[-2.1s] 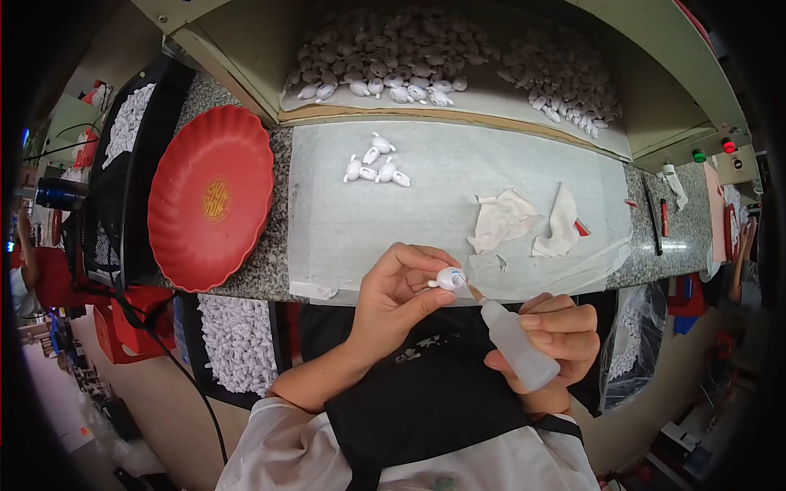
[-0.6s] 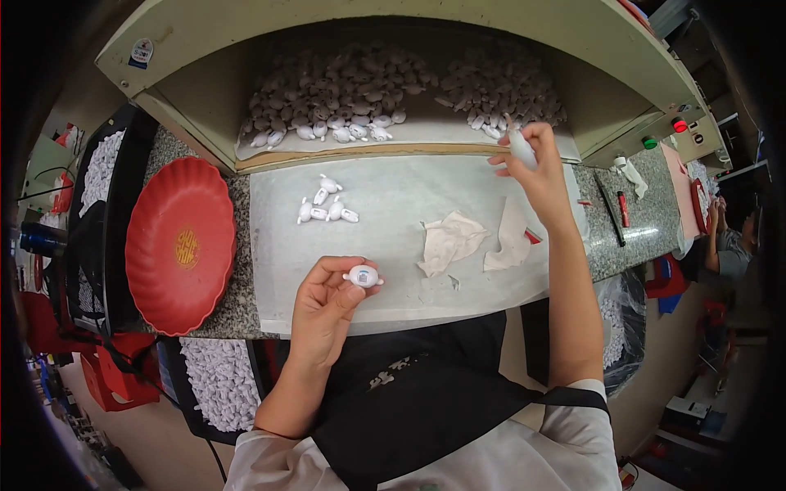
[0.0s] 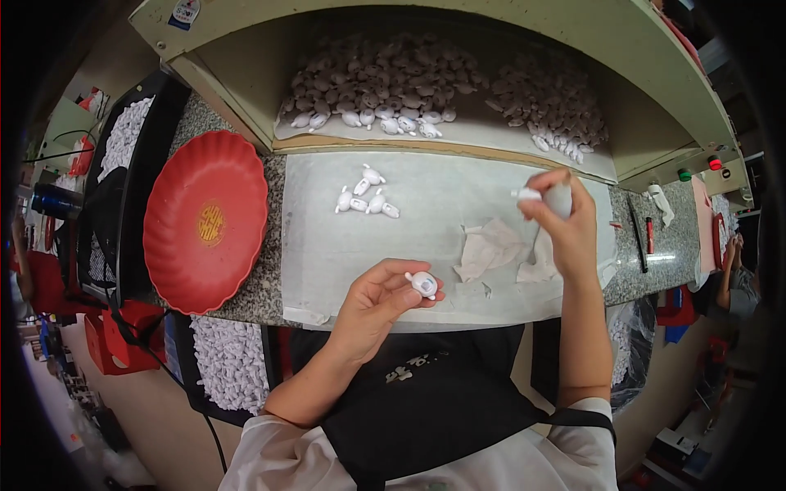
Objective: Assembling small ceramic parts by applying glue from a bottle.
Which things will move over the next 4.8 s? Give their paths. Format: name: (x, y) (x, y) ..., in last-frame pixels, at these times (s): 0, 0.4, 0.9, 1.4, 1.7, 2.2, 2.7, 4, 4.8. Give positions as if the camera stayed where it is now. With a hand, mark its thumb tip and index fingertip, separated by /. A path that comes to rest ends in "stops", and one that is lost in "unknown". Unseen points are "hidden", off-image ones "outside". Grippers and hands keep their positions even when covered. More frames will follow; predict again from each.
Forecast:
translucent glue bottle: (556, 200) (510, 317) (509, 326) (507, 323) (511, 310) (511, 325) (509, 322) (597, 301) (529, 363)
white ceramic rabbit head: (424, 284) (446, 302) (452, 318) (452, 317) (457, 309) (458, 316) (456, 313) (407, 218) (407, 218)
white ceramic rabbit ears: (528, 194) (470, 308) (472, 321) (472, 318) (475, 308) (477, 318) (475, 316) (411, 204) (411, 204)
white ceramic rabbit head: hidden hidden hidden hidden hidden hidden hidden (451, 279) (453, 320)
left hand: (416, 292)/(424, 268) (442, 316)/(445, 288) (446, 331)/(452, 308) (449, 328)/(457, 307) (453, 308)/(463, 284) (453, 329)/(459, 304) (451, 329)/(460, 304) (441, 282)/(456, 263) (444, 326)/(457, 305)
right hand: (522, 208)/(533, 189) (473, 317)/(482, 307) (470, 329)/(480, 317) (470, 326)/(479, 317) (477, 312)/(484, 303) (473, 327)/(484, 313) (467, 325)/(479, 310) (589, 324)/(605, 288) (489, 393)/(547, 350)

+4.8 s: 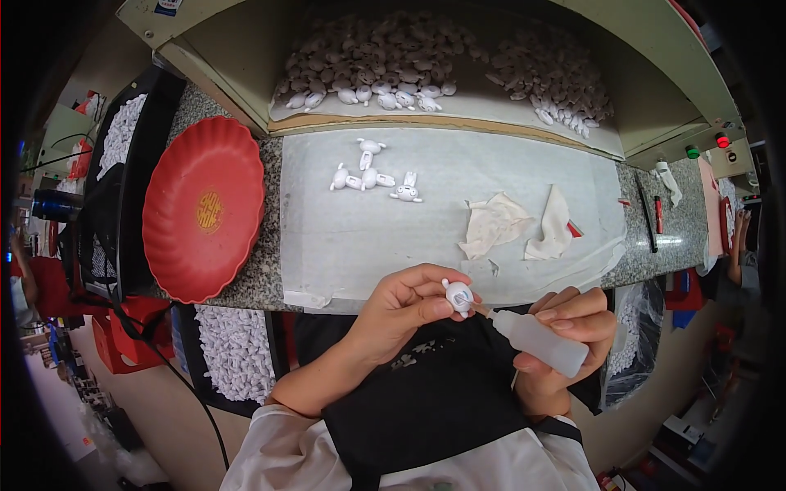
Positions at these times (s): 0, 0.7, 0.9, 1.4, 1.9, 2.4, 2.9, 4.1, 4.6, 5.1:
translucent glue bottle: (539, 341) (527, 349) (520, 351) (533, 334) (552, 111) (554, 127) (546, 293) (537, 290) (555, 272) (531, 270)
white ceramic rabbit head: (458, 297) (450, 294) (447, 292) (452, 285) (415, 254) (426, 255) (464, 287) (469, 298) (463, 292) (449, 281)
white ceramic rabbit ears: hidden hidden hidden hidden hidden (530, 120) (497, 286) (485, 291) (474, 275) (452, 259)
crumpled white wiping cloth: (494, 222) (494, 222) (494, 222) (494, 222) (494, 222) (494, 222) (494, 222) (494, 222) (494, 222) (476, 267)
left hand: (449, 304)/(462, 282) (451, 311)/(438, 284) (446, 309)/(435, 287) (441, 298)/(443, 291) (411, 269)/(404, 243) (422, 268)/(420, 243) (458, 300)/(461, 273) (459, 299)/(470, 270) (445, 282)/(460, 279) (436, 280)/(440, 271)
right hand: (497, 374)/(558, 327) (482, 371)/(540, 341) (474, 371)/(530, 346) (492, 360)/(544, 320) (543, 116)/(546, 99) (538, 127)/(537, 111) (505, 295)/(512, 281) (489, 300)/(498, 284) (519, 270)/(522, 253) (497, 266)/(502, 262)

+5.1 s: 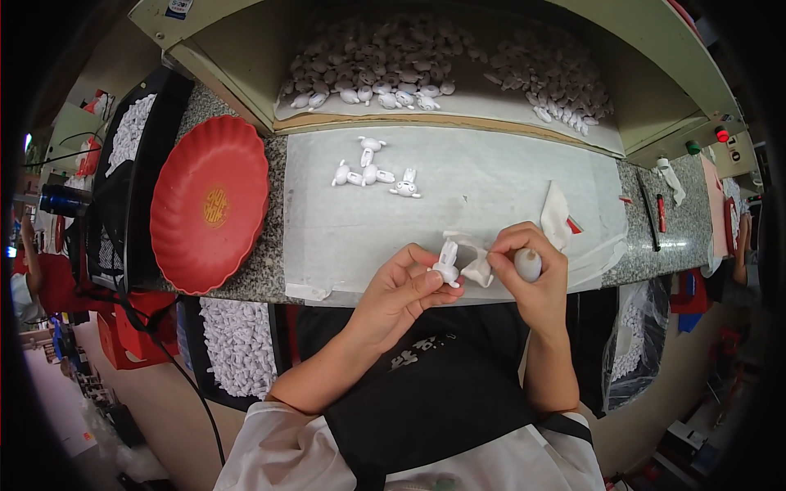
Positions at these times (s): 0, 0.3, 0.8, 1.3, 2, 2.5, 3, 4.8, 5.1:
translucent glue bottle: (528, 264) (504, 288) (486, 320) (512, 265) (536, 251) (565, 259) (565, 293) (499, 345) (500, 339)
white ceramic rabbit head: (445, 273) (447, 272) (446, 273) (441, 273) hidden hidden (360, 209) stops
white ceramic rabbit ears: (450, 253) (454, 255) (458, 258) (449, 256) (377, 215) stops
white ceramic rabbit head: hidden hidden hidden hidden hidden (465, 119) (434, 264) (433, 279) (435, 278)
crumpled white wiping cloth: (473, 260) (459, 280) (464, 268) (479, 232) stops
left hand: (433, 272)/(437, 264) (441, 278)/(438, 265) (441, 281)/(438, 268) (428, 275)/(441, 258) (414, 150)/(411, 116) (465, 128)/(466, 107) (418, 267)/(440, 239) (436, 297)/(416, 274) (432, 293)/(418, 282)
right hand: (494, 260)/(499, 256) (470, 287)/(473, 273) (461, 289)/(465, 281) (472, 268)/(475, 239) (507, 255)/(532, 212) (561, 271)/(567, 225) (561, 312)/(581, 267) (457, 370)/(512, 343) (456, 364)/(511, 330)

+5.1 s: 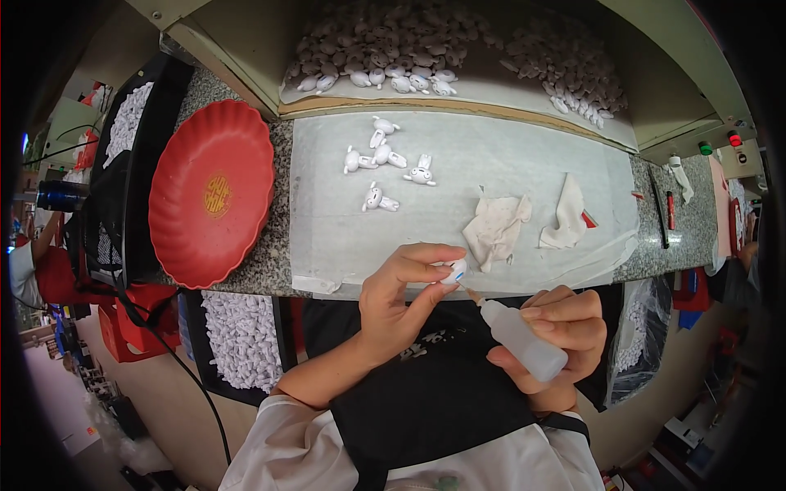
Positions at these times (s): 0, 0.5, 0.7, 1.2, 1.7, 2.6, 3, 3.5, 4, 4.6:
translucent glue bottle: (523, 339) (549, 318) (586, 230) (533, 74) (559, 252) (536, 301) (541, 301) (539, 287) (542, 274) (533, 275)
white ceramic rabbit head: (453, 273) (443, 263) (391, 230) (407, 237) (456, 256) (472, 285) (478, 293) (477, 282) (479, 276) (472, 270)
white ceramic rabbit ears: hidden hidden hidden hidden (520, 244) (495, 287) (498, 296) (498, 282) (497, 271) (493, 272)
left hand: (449, 288)/(436, 277) (439, 278)/(428, 254) (388, 243)/(386, 219) (400, 248)/(399, 222) (452, 269)/(456, 242) (464, 299)/(467, 274) (472, 306)/(478, 280) (474, 295)/(480, 263) (477, 284)/(484, 260) (473, 288)/(476, 259)
right hand: (476, 364)/(537, 330) (508, 339)/(567, 301) (561, 240)/(588, 209) (536, 83)/(529, 64) (520, 257)/(528, 235) (490, 299)/(499, 283) (490, 307)/(505, 292) (493, 295)/(503, 278) (505, 277)/(509, 270) (492, 285)/(501, 272)

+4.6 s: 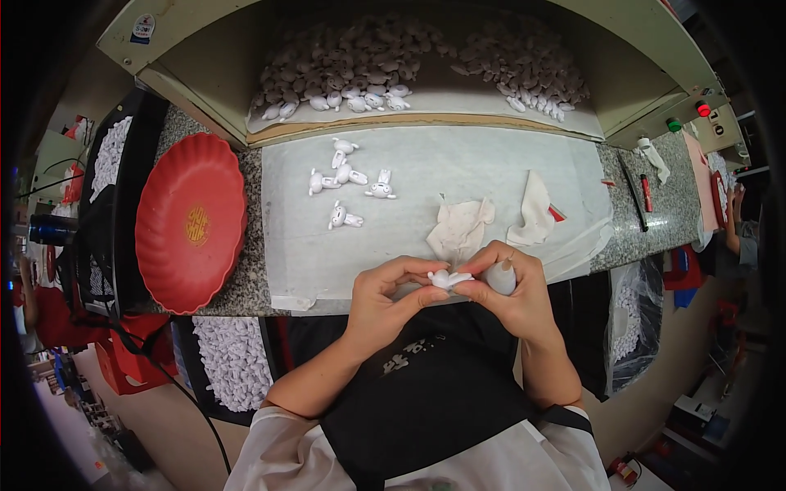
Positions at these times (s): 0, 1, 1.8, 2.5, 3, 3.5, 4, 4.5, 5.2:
translucent glue bottle: (501, 277) (563, 279) (523, 262) (574, 292) (540, 323) (539, 330) (554, 292) (555, 293) (548, 319)
white ceramic rabbit head: hidden hidden (373, 216) (431, 276) (438, 287) (436, 287) (425, 281) stops
left hand: (442, 296)/(443, 268) (454, 47)/(450, 45) (359, 217)/(361, 196) (416, 282)/(435, 253) (421, 295)/(437, 268) (425, 297)/(437, 266) (423, 293)/(423, 269) (419, 287)/(434, 260) (418, 289)/(431, 263)
right hand: (461, 291)/(469, 278) (533, 279)/(557, 235) (513, 279)/(519, 234) (570, 308)/(584, 268) (520, 348)/(559, 305) (521, 355)/(558, 310) (556, 306)/(564, 272) (558, 309)/(563, 272) (541, 338)/(564, 297)

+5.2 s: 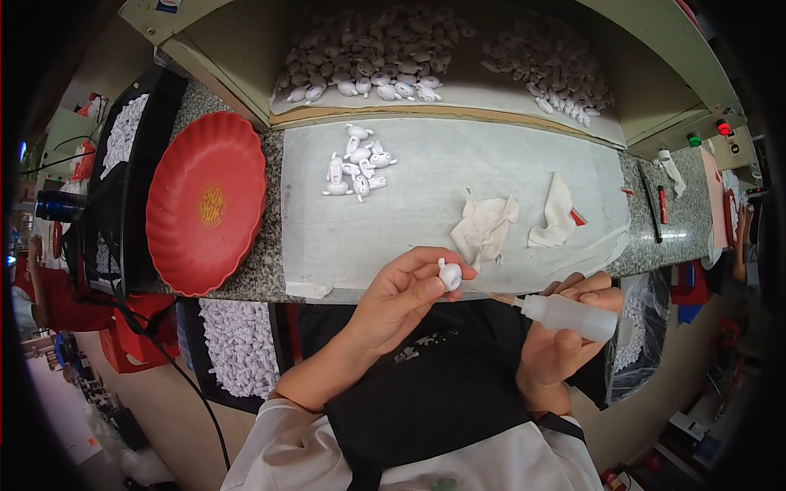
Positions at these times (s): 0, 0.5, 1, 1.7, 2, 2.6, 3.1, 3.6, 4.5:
translucent glue bottle: (570, 317) (537, 339) (527, 340) (523, 342) (519, 344) (503, 352) (502, 356) (535, 334) (526, 338)
left hand: (440, 280)/(454, 254) (444, 289)/(457, 264) (443, 291)/(455, 267) (445, 294)/(453, 268) (448, 296)/(442, 268) (444, 294)/(433, 276) (437, 292)/(432, 282) (442, 294)/(433, 277) (443, 295)/(438, 277)
right hand: (563, 335)/(584, 296) (495, 362)/(557, 326) (487, 368)/(545, 329) (483, 366)/(540, 335) (479, 367)/(534, 342) (461, 366)/(509, 347) (461, 372)/(506, 352) (490, 351)/(548, 320) (486, 359)/(541, 325)

